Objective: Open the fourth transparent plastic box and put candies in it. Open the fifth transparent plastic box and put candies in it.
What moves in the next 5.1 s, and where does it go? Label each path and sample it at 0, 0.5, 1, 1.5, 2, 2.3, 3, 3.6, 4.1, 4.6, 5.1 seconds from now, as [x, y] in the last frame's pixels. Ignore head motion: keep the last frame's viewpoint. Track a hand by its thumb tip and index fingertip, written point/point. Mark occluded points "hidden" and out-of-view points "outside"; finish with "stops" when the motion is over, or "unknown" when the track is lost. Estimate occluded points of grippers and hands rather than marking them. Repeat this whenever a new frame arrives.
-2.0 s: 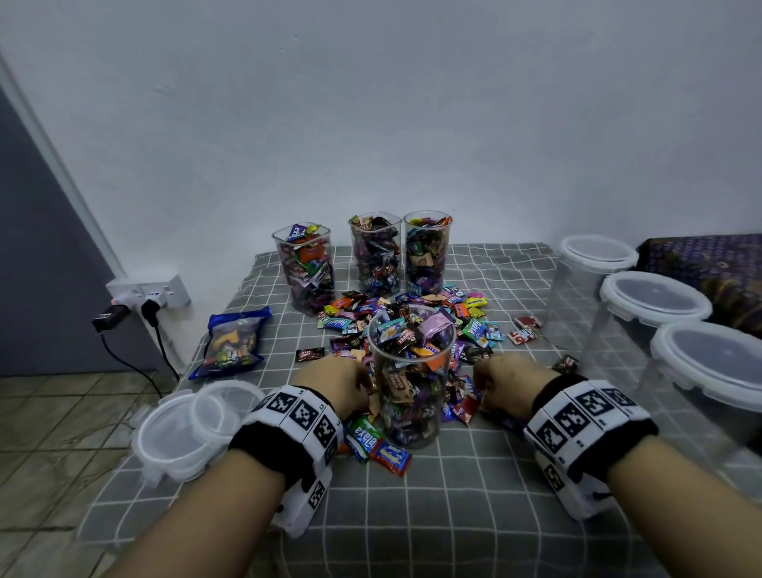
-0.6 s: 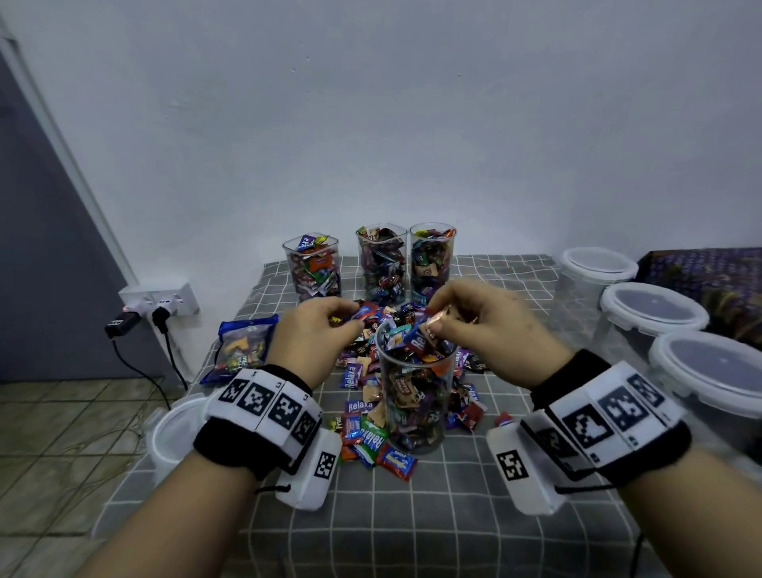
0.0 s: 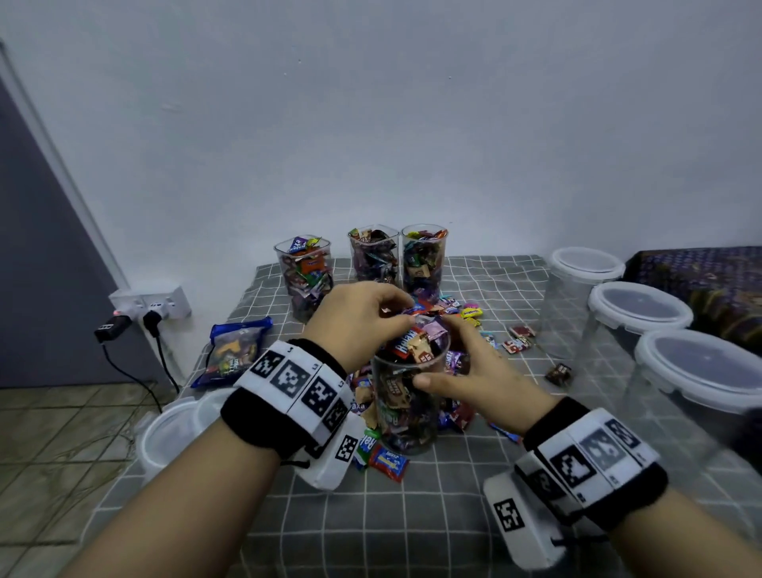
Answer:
clear plastic box full of candies: [410, 391] [410, 391] [410, 391] [410, 385] [414, 384] [437, 359] [510, 269] [517, 276] stops
clear round plastic box: [573, 310] [573, 310] [573, 310] [573, 310] [573, 310] [573, 310] [573, 310] [573, 310] [573, 310] [567, 305] [552, 310]
translucent round clip lid: [586, 263] [586, 263] [586, 263] [586, 263] [586, 263] [586, 263] [586, 263] [586, 263] [586, 263] [578, 261] [552, 265]
handful of tan and pink candies: [421, 341] [421, 341] [421, 341] [418, 347] [425, 346] [446, 314] hidden hidden hidden hidden hidden
left hand: [415, 313]/[416, 301] [443, 336]/[438, 329] [411, 302]/[413, 281] [432, 385]/[388, 304] [428, 376]/[394, 309] [447, 341]/[421, 282] [527, 248]/[481, 227] [527, 252]/[486, 226] [592, 301]/[546, 245] [580, 289]/[554, 271] [571, 295]/[540, 271]
right hand: [409, 381]/[424, 315] [405, 385]/[412, 330] [404, 386]/[417, 325] [439, 419]/[463, 365] [477, 445]/[493, 399] [476, 443]/[498, 398] [480, 436]/[510, 392] [481, 436]/[509, 391] [481, 437]/[511, 390] [480, 438]/[511, 386] [480, 437]/[510, 393]

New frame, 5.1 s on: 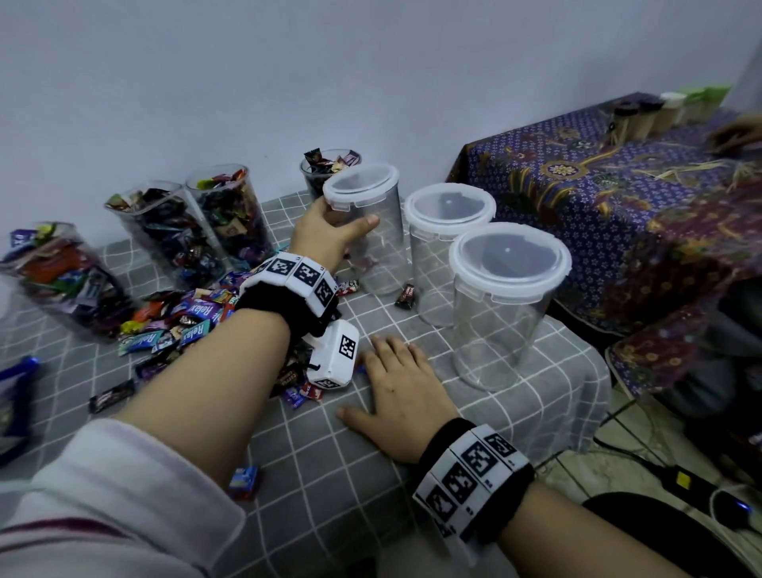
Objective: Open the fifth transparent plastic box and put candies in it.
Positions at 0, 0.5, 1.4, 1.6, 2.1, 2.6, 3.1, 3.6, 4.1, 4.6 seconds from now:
clear round plastic box: [374, 236] [291, 261] [210, 404] [209, 404] [206, 405] [206, 405] [206, 405] [213, 401] [202, 408] [211, 404]
translucent round clip lid: [361, 184] [262, 187] [177, 337] [175, 339] [179, 340] [168, 345] [181, 334] [187, 335] [172, 340] [152, 349]
left hand: [387, 214]/[355, 193] [282, 240]/[258, 206] [186, 408]/[170, 325] [165, 430]/[161, 338] [137, 325]/[154, 350] [137, 330]/[141, 381] [177, 398]/[157, 361] [230, 407]/[201, 321] [230, 409]/[205, 328] [147, 423]/[118, 272]
right hand: [336, 402]/[361, 337] [335, 402]/[356, 342] [333, 414]/[356, 336] [326, 409]/[348, 331] [173, 363]/[182, 271] [170, 393]/[172, 326] [202, 302]/[191, 299] [196, 303]/[209, 304] [170, 352]/[194, 309] [204, 411]/[206, 320]

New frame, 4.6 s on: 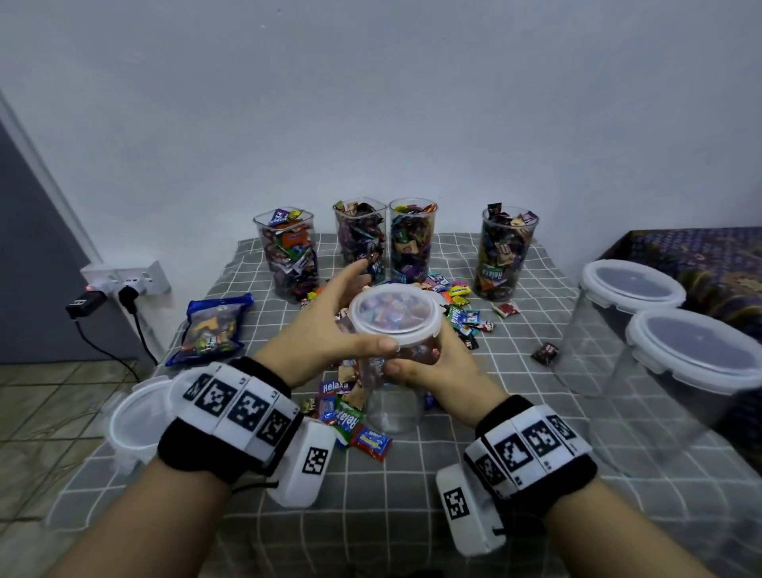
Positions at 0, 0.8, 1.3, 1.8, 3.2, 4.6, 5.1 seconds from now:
translucent round clip lid: [395, 312] [246, 320] [210, 391] [228, 395] [207, 390] stops
left hand: [398, 356]/[371, 255] [265, 357]/[240, 282] [234, 414]/[206, 358] [264, 402]/[240, 344] [348, 373]/[344, 373] [377, 343]/[374, 312] [373, 332]/[373, 334]
right hand: [388, 373]/[400, 309] [383, 370]/[404, 317] [381, 371]/[406, 317] [385, 367]/[407, 319] [456, 329]/[466, 330] [395, 356]/[412, 318] [424, 329]/[427, 336]

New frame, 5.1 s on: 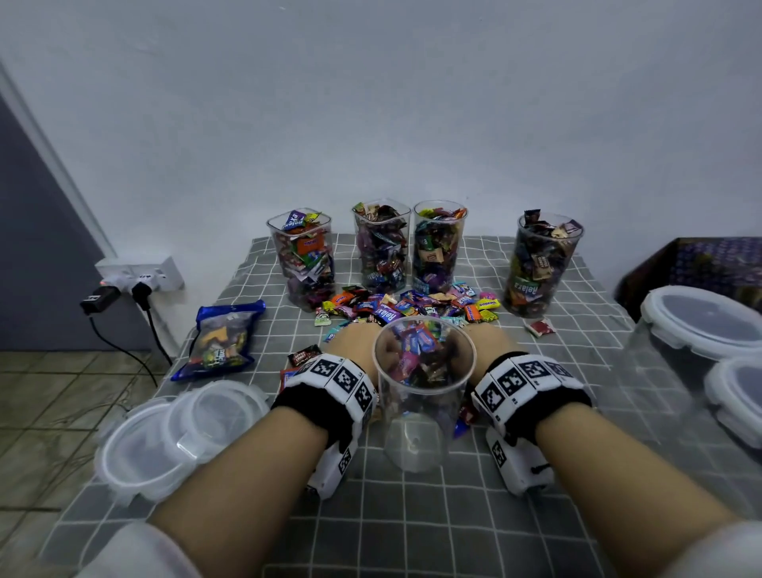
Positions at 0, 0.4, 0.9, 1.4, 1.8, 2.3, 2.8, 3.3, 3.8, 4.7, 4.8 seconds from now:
handful of blue-wrapped candies: hidden hidden [497, 269] [445, 314] [417, 444] stops
handful of mixed wrapped candies: hidden hidden hidden hidden hidden [348, 298] [417, 336] [430, 366] hidden hidden hidden
left hand: [393, 351]/[393, 352] [383, 335]/[381, 339] [386, 333]/[383, 337] [389, 329]/[378, 342] [387, 328]/[379, 336] [364, 287]/[374, 280] [450, 340]/[458, 330] [483, 370]/[495, 285] [446, 312]/[465, 250] [346, 348]/[317, 347] [347, 347]/[310, 346]
right hand: [450, 349]/[451, 357] [454, 335]/[448, 331] [474, 278]/[463, 267] [422, 329]/[409, 308] [417, 328]/[415, 288] [407, 421]/[425, 321] [417, 413]/[430, 332] [414, 417]/[431, 326] [416, 420]/[430, 331] [511, 334]/[539, 314] [509, 333]/[543, 314]

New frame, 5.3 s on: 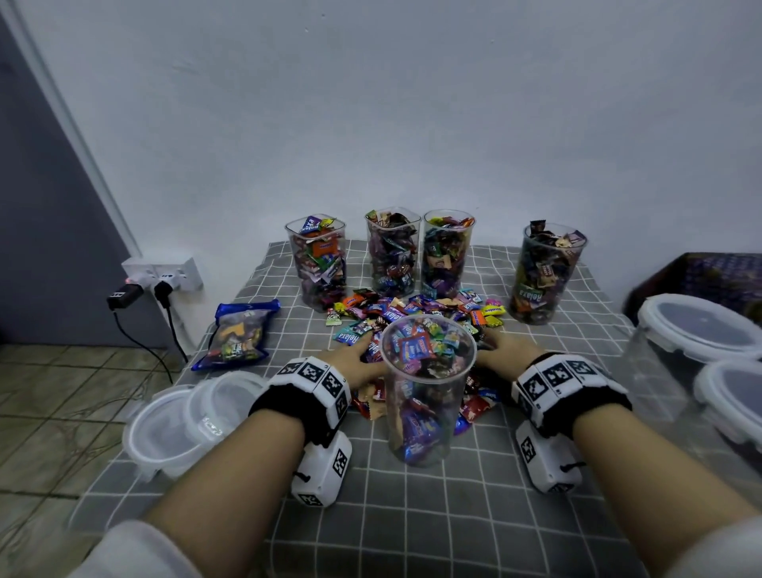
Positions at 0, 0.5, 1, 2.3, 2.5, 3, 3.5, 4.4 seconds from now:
handful of dark-wrapped candies: hidden hidden hidden [448, 298] [429, 325] hidden hidden hidden
handful of candies with green wrapper: hidden hidden hidden hidden hidden [363, 321] [401, 306] [439, 344]
left hand: [411, 364]/[380, 348] [391, 366]/[385, 366] [367, 347]/[367, 364] [377, 322]/[370, 337] [374, 321]/[369, 336] [351, 319]/[354, 327] [382, 294]/[385, 302] [446, 345]/[461, 311]
right hand: [465, 355]/[477, 333] [448, 383]/[448, 356] [466, 353]/[463, 358] [442, 302]/[433, 285] [421, 328]/[410, 313] [408, 402]/[450, 304] [409, 408]/[436, 333] [410, 408]/[439, 334]

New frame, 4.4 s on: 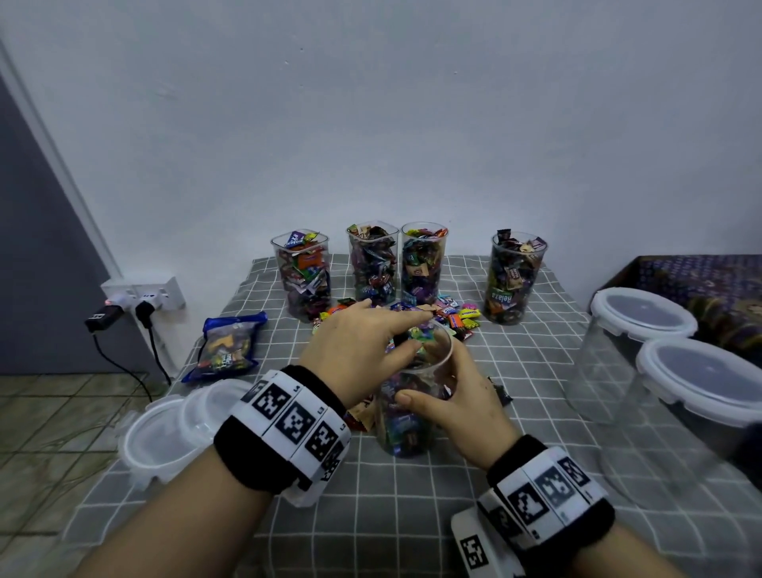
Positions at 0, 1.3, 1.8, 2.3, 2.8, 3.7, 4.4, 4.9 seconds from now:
handful of candies with green wrapper: [419, 338] [408, 426] stops
handful of brown and red candies: hidden hidden hidden hidden hidden [467, 349] [463, 268] [418, 326]
left hand: [425, 337]/[437, 307] [354, 414]/[338, 358] [369, 419]/[373, 380] [378, 381]/[361, 387] [371, 360]/[352, 372] [367, 338]/[361, 339] [361, 338]/[360, 337] [360, 337]/[360, 339]
right hand: [396, 396]/[418, 329] [459, 418]/[461, 356] [438, 423]/[431, 360] [442, 393]/[438, 379] [448, 372]/[442, 368] [472, 352]/[460, 344] [457, 272]/[444, 269] [419, 313]/[407, 311]

